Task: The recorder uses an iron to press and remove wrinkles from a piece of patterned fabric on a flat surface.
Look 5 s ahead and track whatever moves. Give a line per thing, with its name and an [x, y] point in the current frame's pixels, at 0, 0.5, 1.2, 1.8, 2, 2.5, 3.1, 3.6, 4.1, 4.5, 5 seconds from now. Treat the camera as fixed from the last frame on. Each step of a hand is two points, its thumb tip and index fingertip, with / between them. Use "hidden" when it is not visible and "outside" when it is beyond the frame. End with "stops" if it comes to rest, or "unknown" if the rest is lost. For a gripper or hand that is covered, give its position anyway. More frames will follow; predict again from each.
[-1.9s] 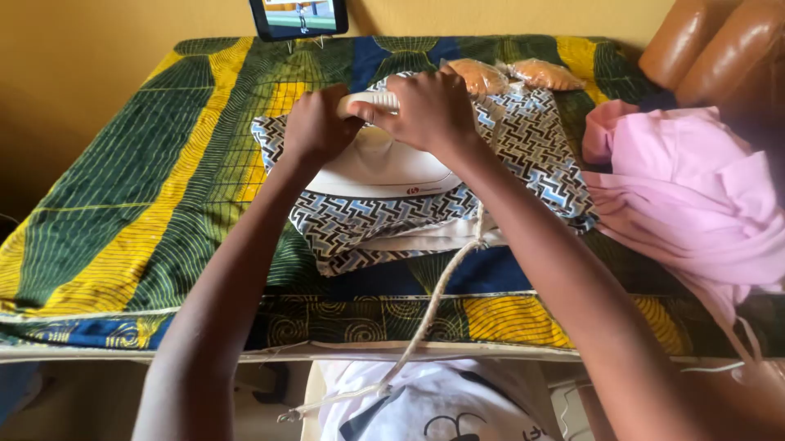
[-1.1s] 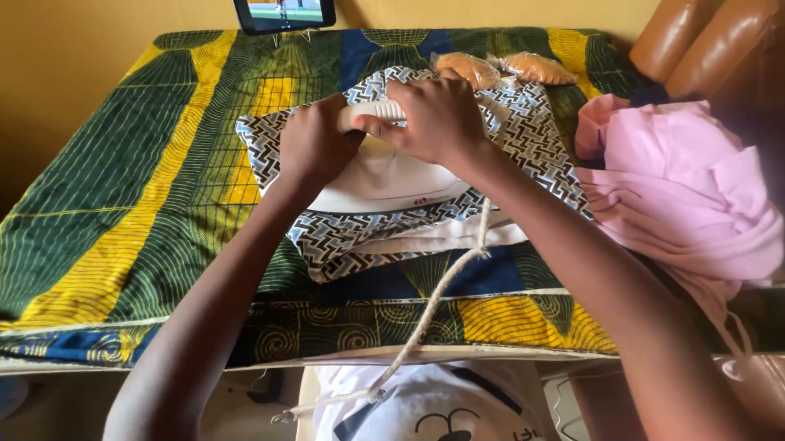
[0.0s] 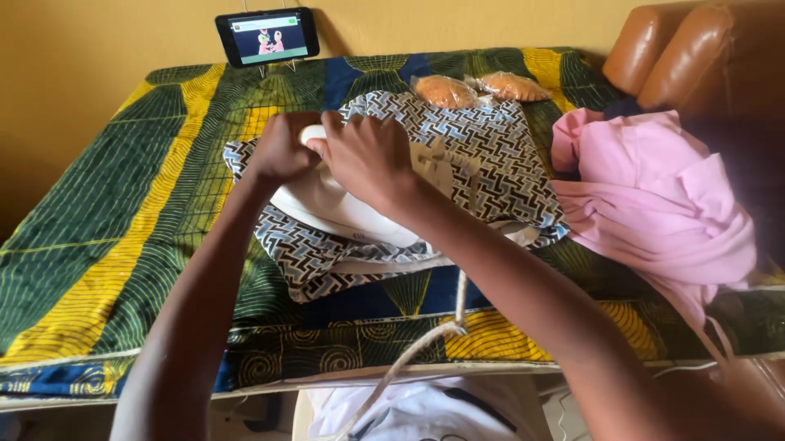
white electric iron: [348, 191] [354, 187] [359, 180] [358, 177] [365, 189] [364, 186] [364, 187] [360, 187] [362, 177] stops
left hand: [321, 152]/[328, 128] [326, 143]/[318, 131] [337, 142]/[325, 137] [332, 141]/[320, 133] [345, 156]/[324, 146] [342, 148]/[328, 143] [334, 149]/[331, 142] [331, 151]/[328, 144] [332, 135]/[325, 135] [329, 137]/[322, 130] [329, 141]/[324, 131]
right hand: [310, 141]/[337, 120] [309, 141]/[353, 122] [333, 149]/[372, 135] [324, 152]/[367, 133] [330, 168]/[367, 141] [331, 158]/[374, 142] [330, 162]/[373, 144] [321, 155]/[342, 98] [322, 137]/[349, 105] [325, 140]/[360, 122] [320, 144]/[360, 124]

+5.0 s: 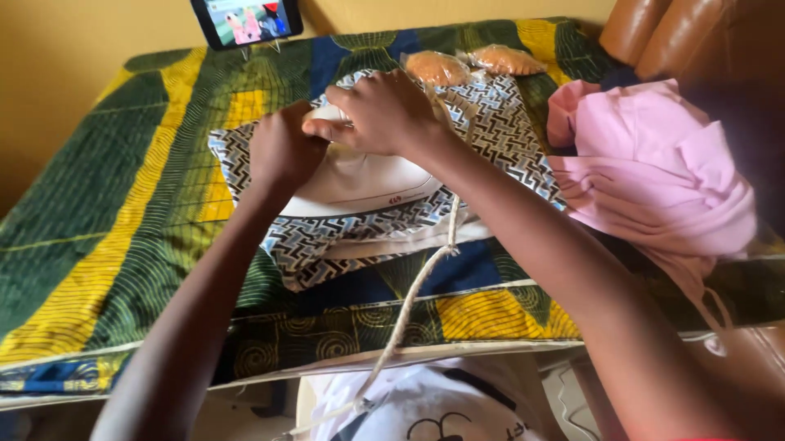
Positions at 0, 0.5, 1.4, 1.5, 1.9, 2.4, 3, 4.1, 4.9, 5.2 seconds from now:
left hand: [320, 130]/[314, 119] [322, 131]/[316, 128] [318, 130]/[308, 126] [317, 145]/[310, 135] [319, 127]/[311, 119] [327, 136]/[314, 129] [323, 134]/[313, 123] [315, 121]/[312, 110] [314, 128]/[306, 121] [315, 127]/[306, 119]
right hand: [310, 133]/[352, 111] [315, 137]/[354, 120] [312, 139]/[358, 124] [311, 149]/[362, 134] [314, 131]/[355, 112] [314, 141]/[360, 127] [311, 140]/[357, 121] [304, 126]/[344, 105] [305, 137]/[345, 107] [304, 134]/[346, 108]

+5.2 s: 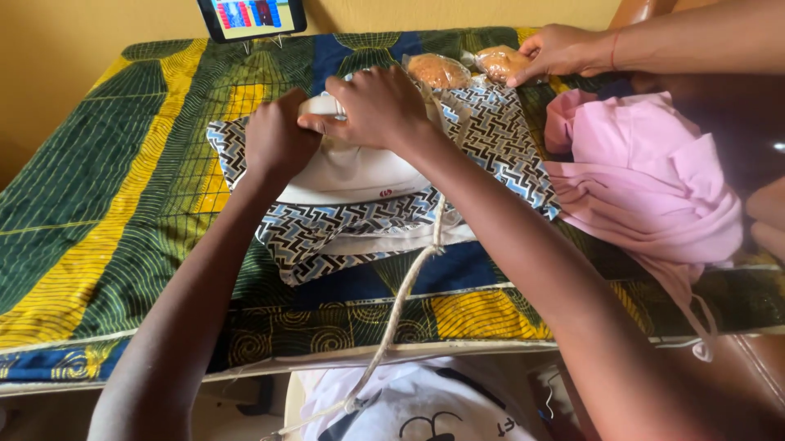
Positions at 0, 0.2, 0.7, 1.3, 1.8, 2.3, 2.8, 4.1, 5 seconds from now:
white electric iron: [346, 158] [347, 161] [348, 162] [346, 161] [352, 164] [355, 169] [349, 158] [347, 145] [365, 179]
left hand: [314, 119]/[305, 110] [315, 124]/[308, 112] [317, 126]/[308, 116] [315, 123]/[307, 116] [322, 126]/[310, 116] [346, 134]/[312, 122] [340, 124]/[307, 116] [334, 113]/[311, 94] [349, 146]/[321, 132]
right hand: [303, 124]/[345, 101] [306, 130]/[346, 103] [306, 130]/[345, 99] [306, 130]/[344, 102] [311, 133]/[355, 111] [317, 124]/[353, 118] [310, 111]/[348, 103] [308, 99]/[354, 97] [326, 139]/[366, 127]

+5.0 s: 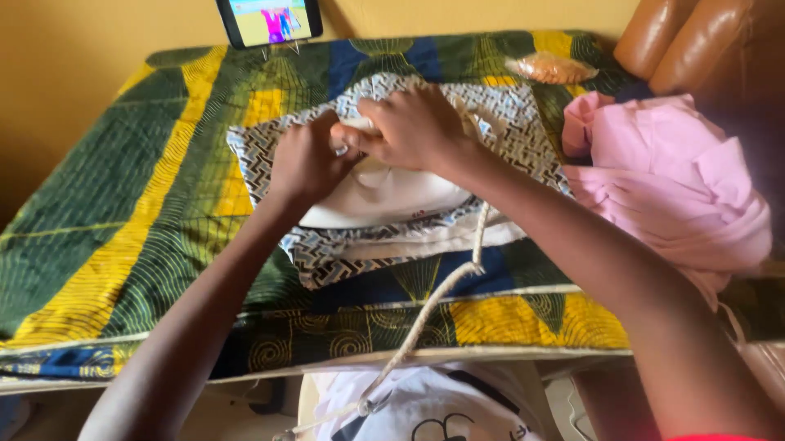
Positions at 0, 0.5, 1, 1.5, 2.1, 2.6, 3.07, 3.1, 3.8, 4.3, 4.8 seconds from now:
white electric iron: [378, 179] [365, 171] [367, 150] [355, 152] [360, 149] [372, 153] [391, 162] [392, 158] [379, 136] [390, 137] [396, 138]
left hand: [362, 146]/[335, 133] [350, 136]/[326, 124] [350, 116]/[331, 98] [345, 119]/[321, 107] [326, 110]/[329, 94] [335, 118]/[342, 102] [353, 127]/[358, 112] [352, 125]/[361, 107] [361, 94]/[357, 86] [363, 96]/[363, 89] [370, 96]/[364, 86]
right hand: [341, 139]/[379, 128] [333, 131]/[376, 124] [328, 99]/[380, 104] [313, 103]/[360, 106] [318, 124]/[364, 103] [337, 126]/[372, 102] [357, 135]/[393, 108] [358, 131]/[395, 105] [345, 102]/[386, 82] [364, 106]/[407, 90] [361, 106]/[397, 84]

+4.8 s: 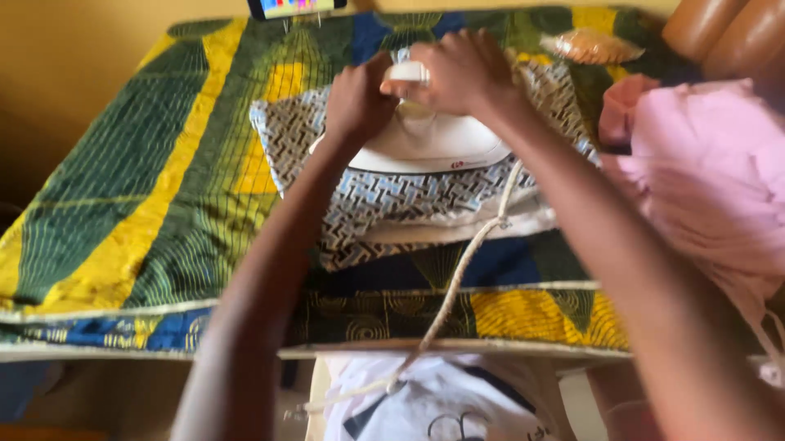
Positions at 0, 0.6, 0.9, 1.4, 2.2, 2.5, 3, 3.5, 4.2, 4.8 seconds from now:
white electric iron: [421, 129] [417, 139] [411, 127] [415, 131] [411, 134] [419, 130] [431, 148] [431, 146] [429, 142] [425, 148]
left hand: [396, 84]/[390, 73] [383, 101]/[388, 83] [381, 85]/[390, 74] [388, 92]/[392, 75] [380, 97]/[388, 79] [389, 94]/[392, 75] [402, 110]/[400, 96] [403, 105]/[403, 90] [403, 103]/[403, 85] [392, 111]/[394, 88]
right hand: [387, 93]/[424, 71] [387, 109]/[433, 90] [377, 91]/[417, 68] [382, 94]/[425, 74] [380, 102]/[413, 80] [390, 100]/[428, 74] [398, 121]/[432, 87] [398, 114]/[436, 86] [396, 109]/[434, 77] [391, 118]/[436, 88]

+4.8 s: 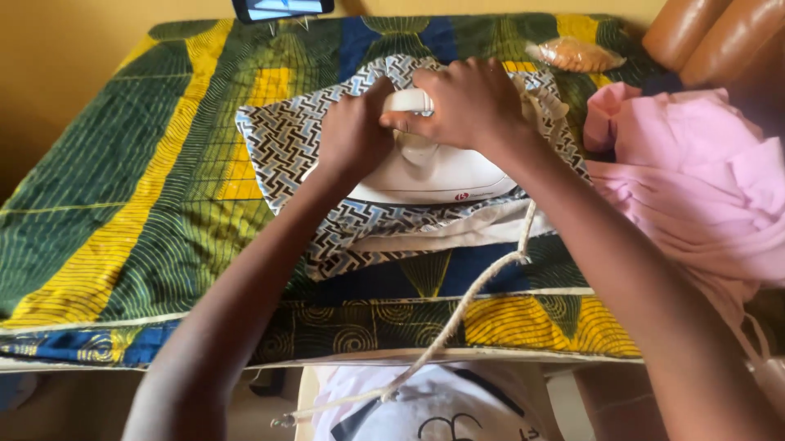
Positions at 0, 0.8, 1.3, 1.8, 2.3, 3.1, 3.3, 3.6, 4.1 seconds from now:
white electric iron: [421, 157] [409, 137] [400, 147] [398, 162] [391, 159] [392, 150] [387, 138] [396, 166] [393, 153]
left hand: [388, 119]/[390, 95] [369, 94]/[376, 78] [365, 107]/[372, 87] [355, 129]/[357, 102] [348, 138]/[355, 103] [357, 113]/[356, 93] [361, 94]/[354, 80] [357, 131]/[359, 110] [354, 113]/[355, 99]
right hand: [387, 126]/[432, 96] [384, 83]/[407, 75] [380, 103]/[410, 90] [375, 122]/[404, 99] [372, 137]/[400, 104] [368, 112]/[403, 87] [359, 92]/[393, 67] [369, 125]/[406, 109] [363, 110]/[397, 87]

